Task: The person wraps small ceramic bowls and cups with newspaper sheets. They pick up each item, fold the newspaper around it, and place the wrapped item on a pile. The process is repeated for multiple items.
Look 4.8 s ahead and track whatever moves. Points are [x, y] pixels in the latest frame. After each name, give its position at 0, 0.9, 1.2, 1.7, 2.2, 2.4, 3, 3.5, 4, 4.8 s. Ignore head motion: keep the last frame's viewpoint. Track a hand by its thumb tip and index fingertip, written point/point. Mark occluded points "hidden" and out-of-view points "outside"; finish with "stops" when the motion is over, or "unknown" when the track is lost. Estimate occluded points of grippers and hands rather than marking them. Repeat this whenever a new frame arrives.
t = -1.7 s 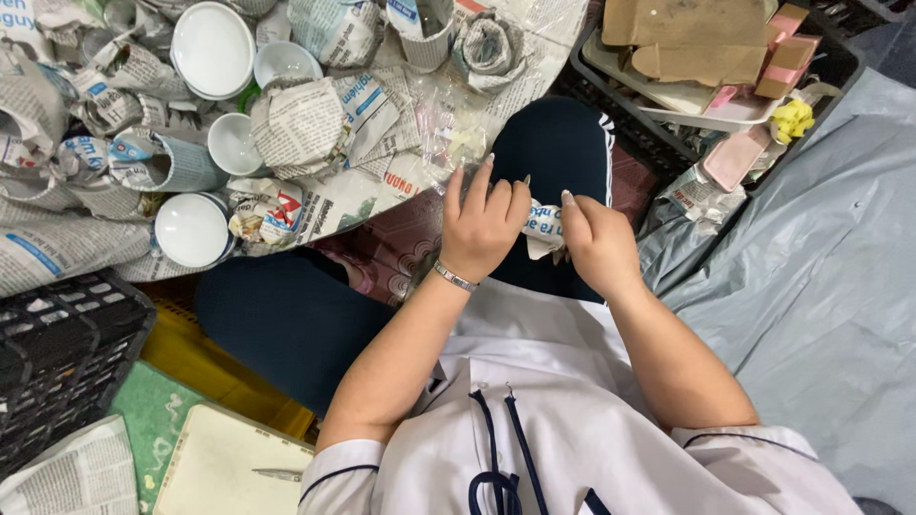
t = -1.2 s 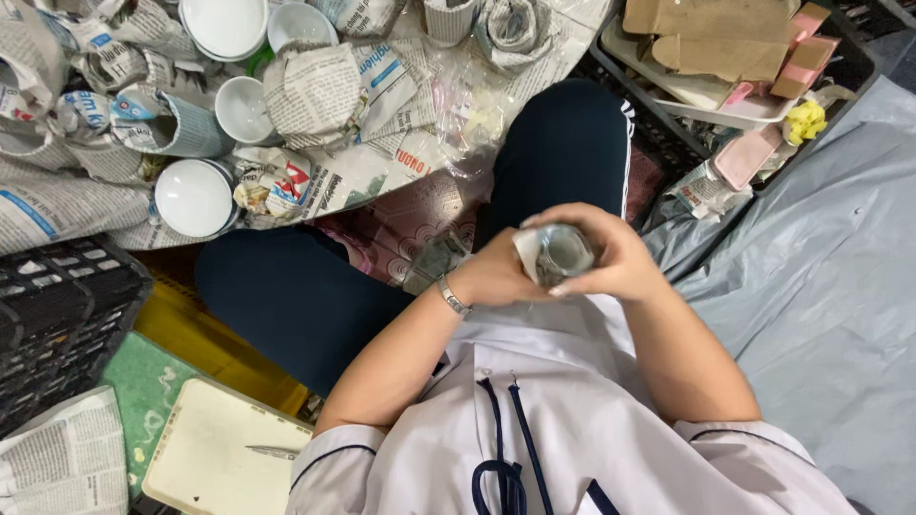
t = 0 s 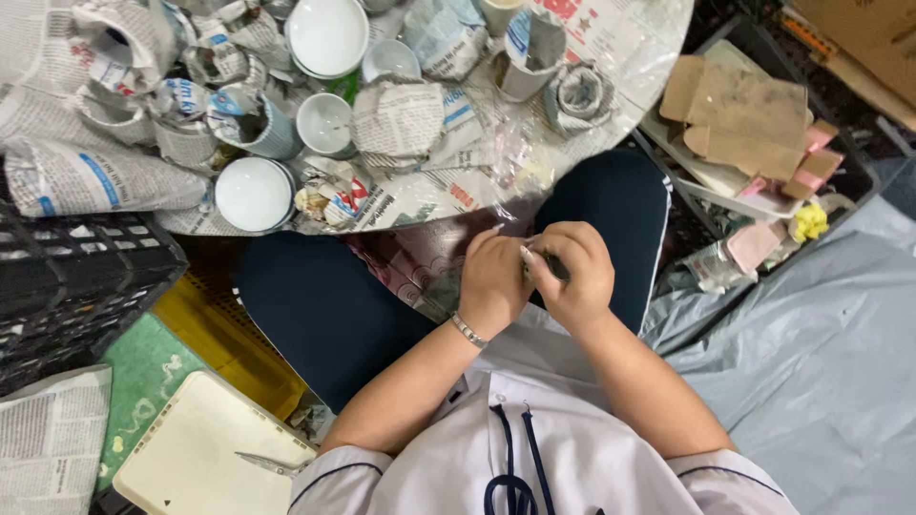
newspaper-wrapped small cup: [544, 266] outside outside outside [372, 28] stops
newspaper sheet with blue print: [458, 122] [458, 122] [458, 122] [458, 122] [458, 122] [458, 122] [459, 127] [479, 144] [499, 217] [501, 255]
left hand: [542, 264]/[530, 248] [447, 216]/[435, 184] [470, 226]/[466, 217] [473, 226]/[468, 217] [481, 231]/[477, 222] [483, 227]/[474, 227] [449, 198]/[433, 160] [472, 215]/[442, 163] [490, 259]/[454, 176] [445, 245]/[455, 223]
right hand: [526, 250]/[538, 243] outside outside [362, 4]/outside [385, 18]/outside [441, 91]/[450, 45] [470, 138]/[479, 144] [511, 151]/[514, 155] [536, 238]/[531, 233] [572, 263]/[570, 267]

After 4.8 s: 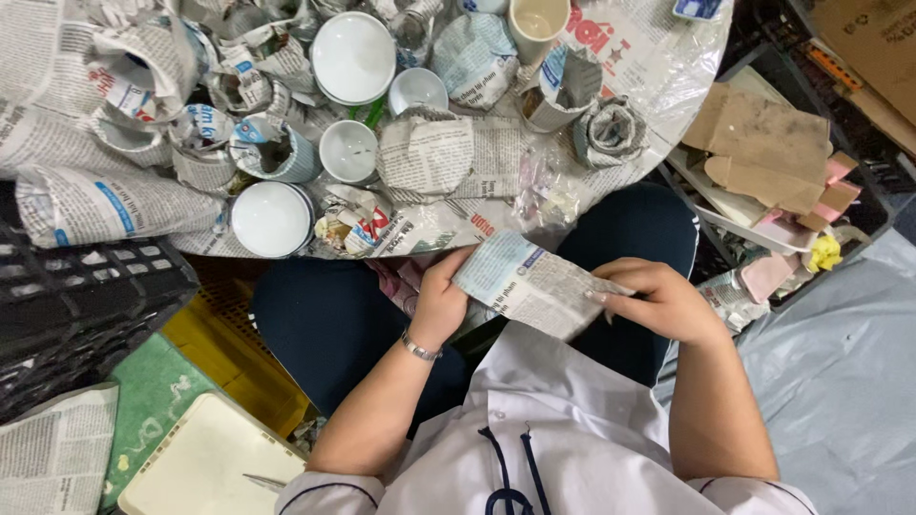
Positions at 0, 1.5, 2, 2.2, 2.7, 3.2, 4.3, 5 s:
blue and white square ceramic dish: [697, 7] [712, 163] [637, 328] [629, 326] [632, 312] [627, 308] hidden hidden
newspaper sheet with blue print: [532, 283] [626, 303] [620, 291] [625, 277] [608, 295] [635, 324] [621, 297] [630, 285]
left hand: [475, 269]/[486, 246] [595, 327]/[643, 330] [608, 361]/[643, 296] [621, 360]/[650, 304] [625, 346]/[637, 292] [602, 341]/[635, 292] [618, 342]/[634, 291] [603, 289]/[604, 262]
right hand: [608, 300]/[605, 302] [701, 205]/[730, 151] [621, 348]/[654, 309] [617, 343]/[648, 305] [642, 374]/[636, 362] [628, 397]/[648, 353] [632, 347]/[642, 334] [609, 342]/[628, 316]

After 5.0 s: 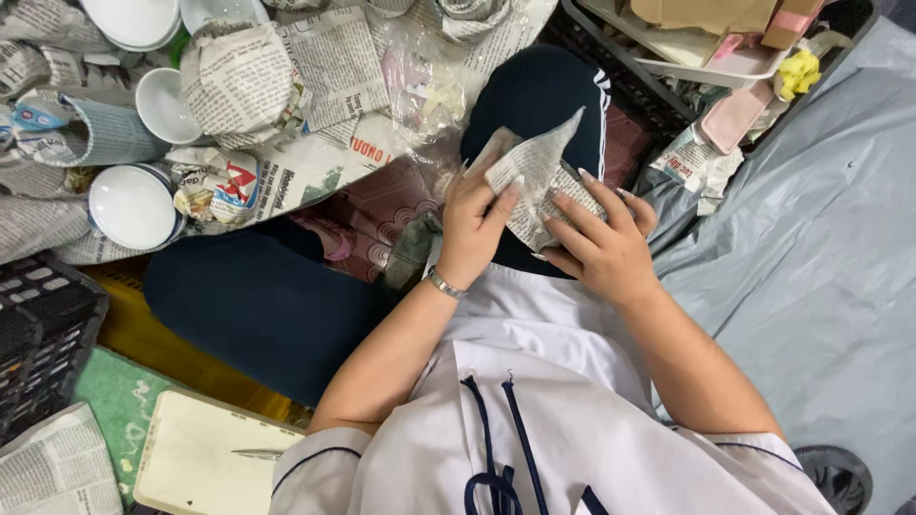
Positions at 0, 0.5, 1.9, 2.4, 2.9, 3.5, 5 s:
newspaper sheet with blue print: [537, 183] [534, 179] [545, 171] [529, 198] [553, 226] [546, 230] [546, 212]
left hand: [515, 197]/[510, 167] [521, 227]/[503, 189] [552, 251]/[559, 202] [548, 258]/[539, 207] [543, 260]/[559, 241] [550, 279]/[552, 226] [550, 219]/[564, 168]
right hand: [542, 253]/[551, 218] [557, 243]/[549, 216] [575, 210]/[591, 185] [552, 254]/[591, 196] [562, 244]/[600, 211] [559, 257]/[586, 223] [567, 309]/[539, 286]

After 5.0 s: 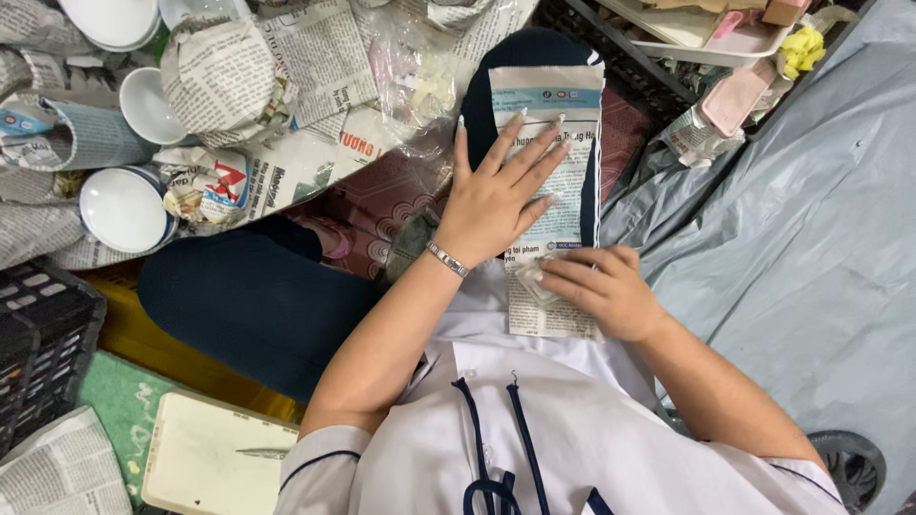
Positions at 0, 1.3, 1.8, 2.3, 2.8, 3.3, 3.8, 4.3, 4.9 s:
blue and white square ceramic dish: [538, 280] hidden [542, 253] hidden hidden hidden hidden hidden hidden
newspaper sheet with blue print: [548, 193] [534, 218] [551, 213] [555, 213] [554, 213] [556, 209] [567, 220] [570, 227] [571, 232]
left hand: [552, 200]/[565, 146] [538, 316]/[548, 247] [537, 294]/[526, 282] [515, 278]/[505, 268] [537, 285]/[542, 252] [529, 273]/[540, 259] [541, 270]/[542, 255] [546, 262]/[544, 245] [540, 279]/[547, 238]
right hand: [572, 292]/[543, 269] [569, 272]/[555, 250] [574, 258]/[562, 241] [567, 271]/[556, 248] [564, 264]/[557, 245] [552, 274]/[569, 252] [559, 272]/[564, 252] [564, 265]/[564, 247] [565, 254]/[568, 233]

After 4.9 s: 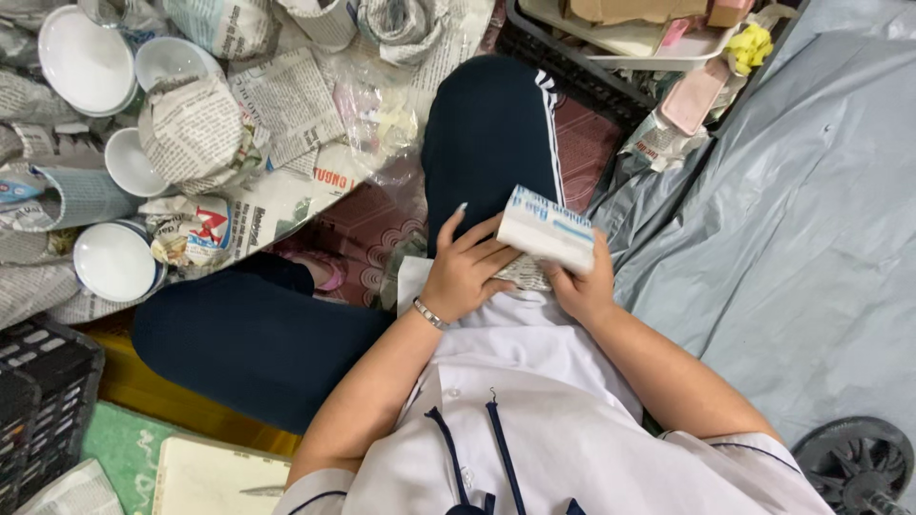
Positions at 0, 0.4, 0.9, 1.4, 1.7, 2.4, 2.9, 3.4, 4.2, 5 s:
newspaper sheet with blue print: [545, 239] [551, 237] [542, 237] [548, 236] [552, 243] [552, 239] [521, 277] [514, 282] [505, 246] [485, 246]
left hand: [521, 286]/[524, 246] [514, 276]/[525, 247] [509, 272]/[514, 261] [522, 268]/[521, 244] [519, 268]/[519, 246] [533, 287]/[518, 244] [519, 274]/[510, 244] [496, 282]/[503, 251] [456, 317]/[465, 233] [471, 281]/[431, 226]
right hand: [544, 261]/[543, 240] [542, 261]/[541, 235] [536, 260]/[540, 247] [530, 282]/[541, 241] [533, 283]/[537, 238] [574, 249]/[600, 199] [545, 286]/[533, 265] [543, 290]/[516, 284] [529, 258]/[512, 244] [503, 254]/[492, 248]

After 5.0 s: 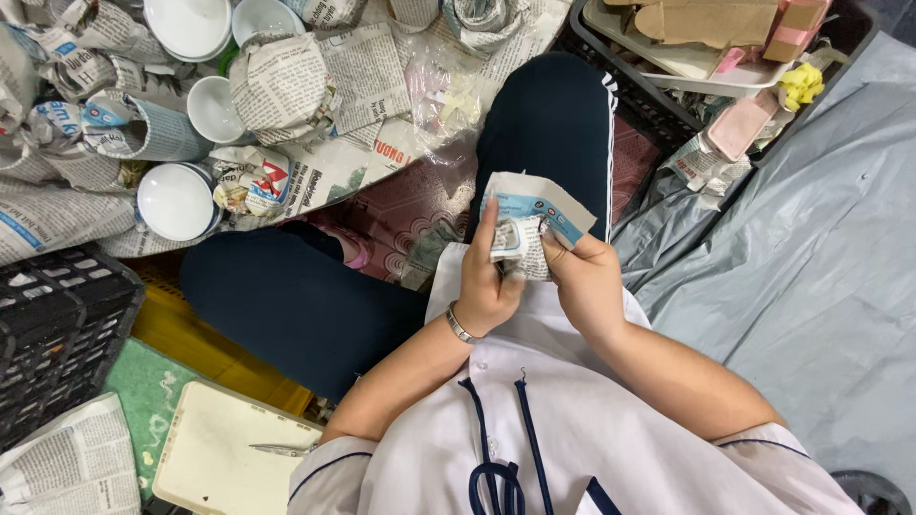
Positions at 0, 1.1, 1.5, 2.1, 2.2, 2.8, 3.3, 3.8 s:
newspaper sheet with blue print: [532, 227] [522, 229] [508, 226] [503, 222] [506, 229] [505, 240] [496, 235] [504, 245]
left hand: [517, 256]/[487, 199] [496, 217]/[508, 219] [517, 234]/[504, 212] [535, 253]/[504, 197] [530, 246]/[512, 210] [491, 216]/[504, 217] [477, 229]/[496, 200] [501, 242]/[505, 201]
right hand: [547, 240]/[536, 233] [520, 268]/[515, 221] [527, 253]/[525, 209] [524, 238]/[530, 213] [526, 237]/[535, 209] [515, 221]/[494, 198] [518, 203]/[517, 161] [509, 211]/[495, 181]

